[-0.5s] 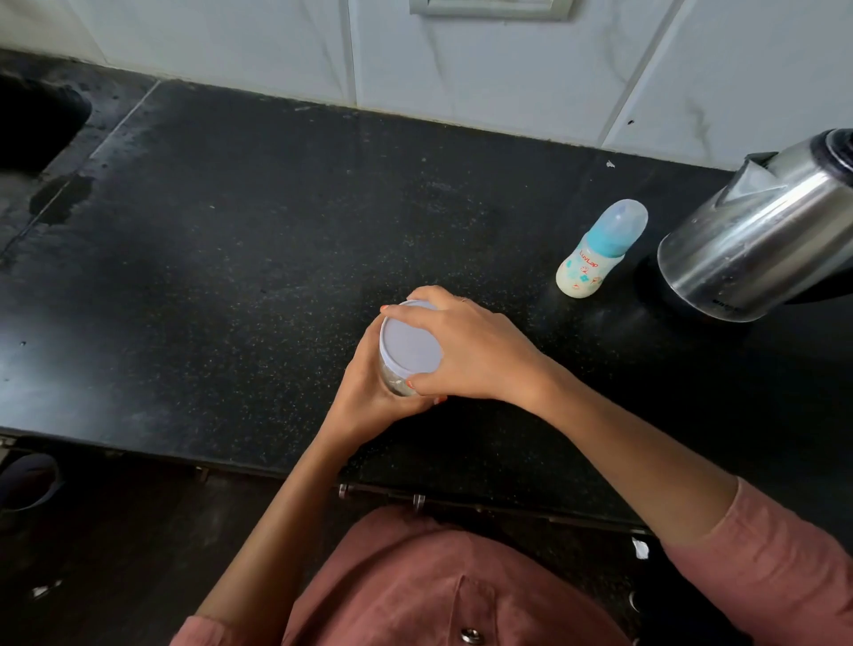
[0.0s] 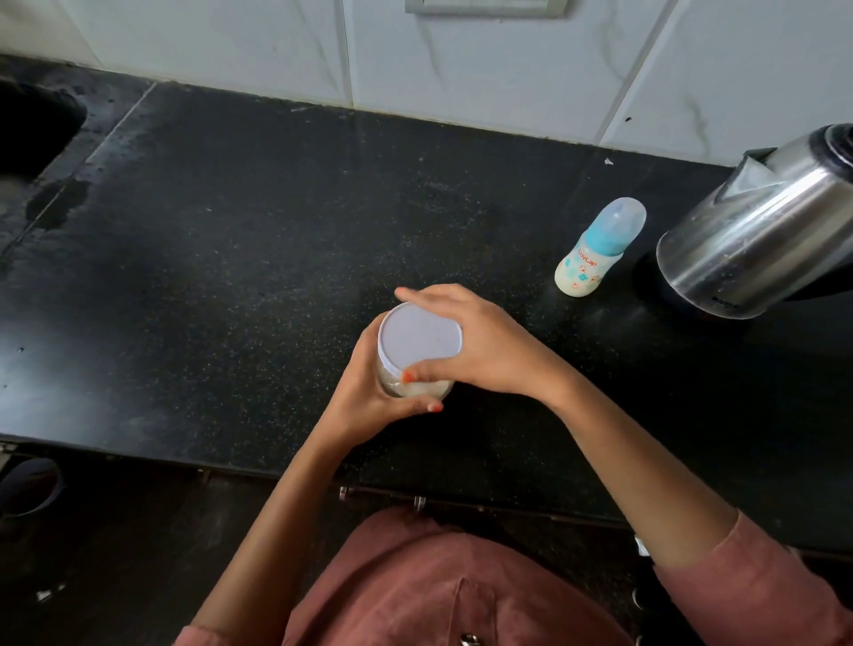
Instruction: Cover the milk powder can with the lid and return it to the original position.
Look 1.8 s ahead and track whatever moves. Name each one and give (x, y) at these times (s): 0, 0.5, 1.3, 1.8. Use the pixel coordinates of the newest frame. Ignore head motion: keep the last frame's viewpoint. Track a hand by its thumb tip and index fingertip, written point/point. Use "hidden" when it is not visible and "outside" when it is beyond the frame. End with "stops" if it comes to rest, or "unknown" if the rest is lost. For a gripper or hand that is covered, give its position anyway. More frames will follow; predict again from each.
clear milk powder jar: (414, 382) (420, 379) (463, 241) (457, 240)
round white lid: (420, 340) (422, 340) (469, 206) (463, 204)
left hand: (447, 406)/(403, 310) (420, 409)/(400, 316) (454, 267)/(441, 205) (453, 265)/(438, 200)
right hand: (399, 372)/(394, 289) (414, 412)/(437, 326) (453, 264)/(484, 208) (453, 263)/(480, 207)

